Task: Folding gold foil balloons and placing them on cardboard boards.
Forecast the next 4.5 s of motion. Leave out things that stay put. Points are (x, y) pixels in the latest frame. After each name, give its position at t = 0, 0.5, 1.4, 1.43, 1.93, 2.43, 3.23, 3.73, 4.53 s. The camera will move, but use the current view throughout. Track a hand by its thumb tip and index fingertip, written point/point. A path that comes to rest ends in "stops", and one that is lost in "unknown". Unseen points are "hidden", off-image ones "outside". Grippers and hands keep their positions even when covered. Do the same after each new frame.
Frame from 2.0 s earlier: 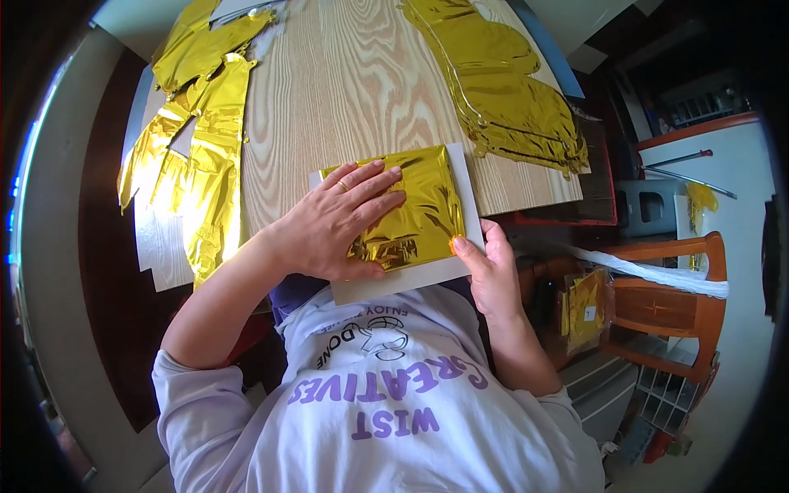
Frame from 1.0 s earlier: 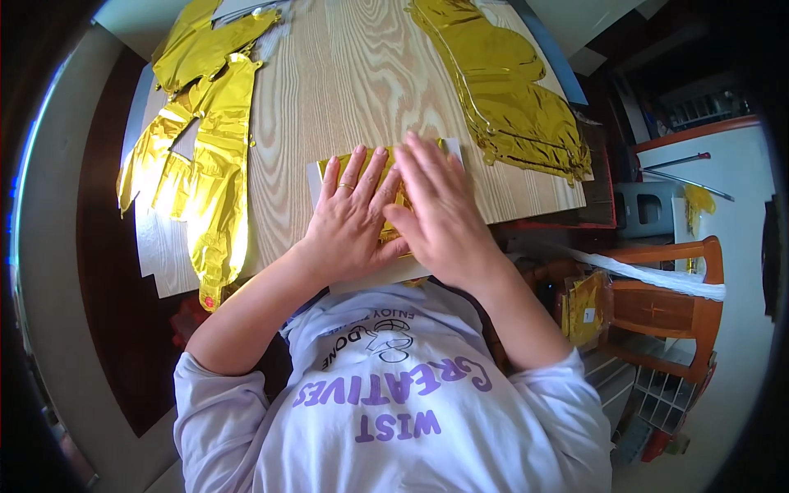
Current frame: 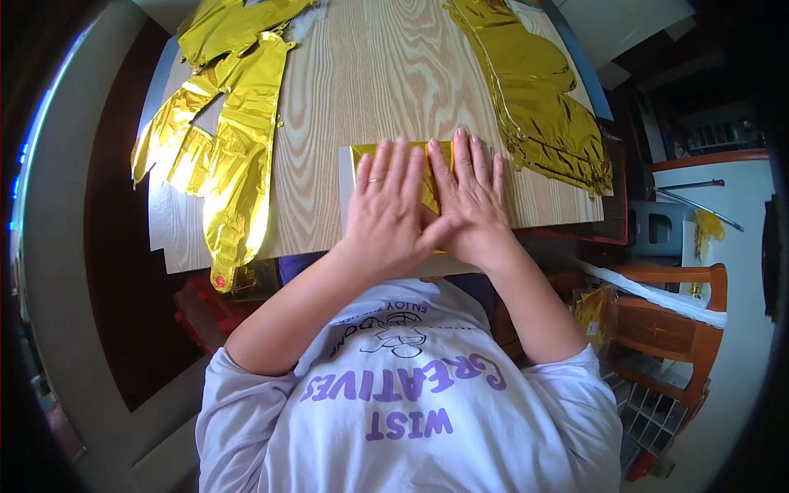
folded gold foil balloon: (417, 200) (417, 200) (417, 200) (417, 200) (418, 172) (401, 172) (394, 159) stops
white cardboard backing board: (415, 210) (415, 210) (521, 69) (503, 71) (401, 168) (391, 170) (391, 170) (386, 166) (409, 174)
left hand: (451, 218)/(416, 147) (431, 224)/(390, 152) (432, 212)/(400, 148) (432, 212)/(400, 148) (412, 187)/(380, 130) (376, 178)/(354, 128) (357, 179)/(345, 140) (355, 181)/(328, 130) (364, 177)/(339, 113)
right hand: (409, 205)/(436, 140) (524, 205)/(530, 201) (563, 130)/(555, 133) (545, 134)/(540, 139) (498, 147)/(499, 145) (450, 123)/(440, 120) (417, 94)/(425, 107) (410, 97)/(417, 107) (425, 96)/(438, 104)

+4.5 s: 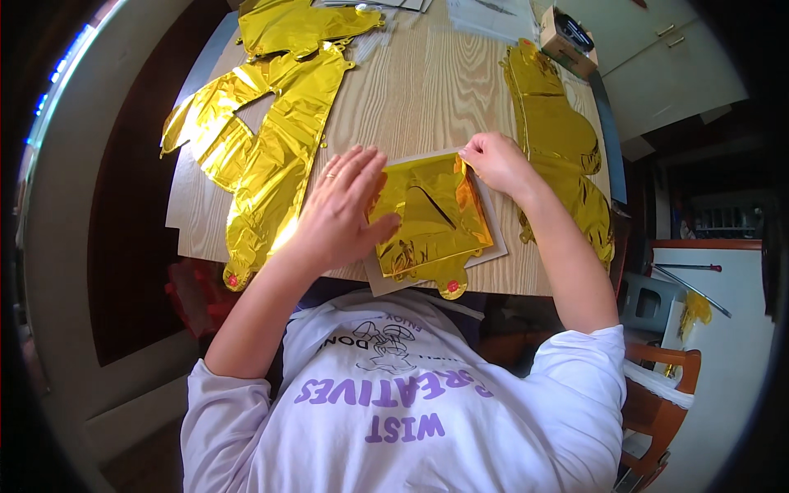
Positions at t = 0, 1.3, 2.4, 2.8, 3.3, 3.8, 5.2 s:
left hand: (390, 217)/(383, 152) (407, 234)/(399, 163) (443, 224)/(451, 158) (447, 223)/(453, 159) (449, 195)/(459, 161) (457, 200)/(468, 168) (467, 218)/(465, 169)
right hand: (461, 149)/(470, 159) (491, 189)/(491, 160) (497, 226)/(490, 240) (488, 225)/(485, 231) (488, 225)/(483, 226) (489, 229)/(500, 210) (493, 236)/(494, 216)

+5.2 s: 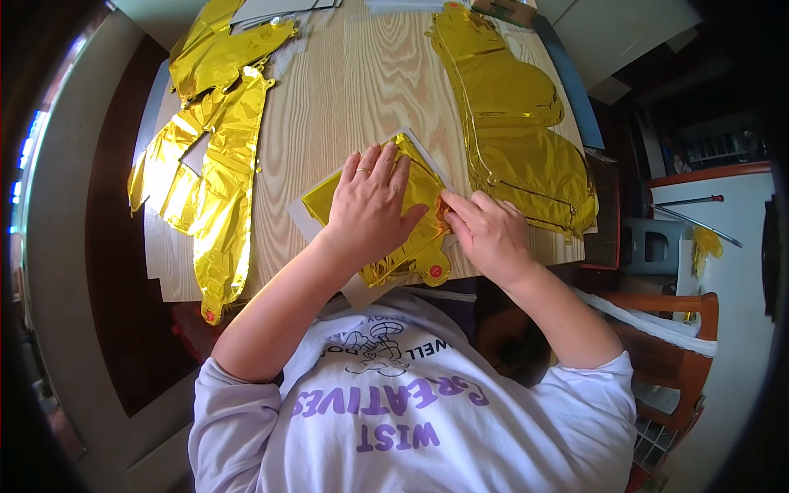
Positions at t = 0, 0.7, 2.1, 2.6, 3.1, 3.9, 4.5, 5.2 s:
folded gold foil balloon: (382, 213) (383, 219) (381, 219) (383, 218) (383, 218) (386, 214) (397, 202) (392, 201)
white cardboard backing board: (376, 216) (378, 219) (377, 223) (378, 221) (376, 223) (380, 221) (390, 208) (385, 206)
left hand: (419, 205)/(404, 155) (412, 216)/(403, 153) (386, 263)/(347, 174) (373, 262)/(324, 186) (385, 273)/(334, 197) (345, 262)/(303, 188) (382, 231)/(345, 162) (400, 231)/(347, 169)
right hand: (451, 218)/(447, 197) (394, 208)/(390, 143) (396, 217)/(388, 150) (397, 218)/(389, 149) (394, 217)/(389, 149) (402, 219)/(423, 152) (403, 204)/(435, 146) (402, 206)/(431, 147)

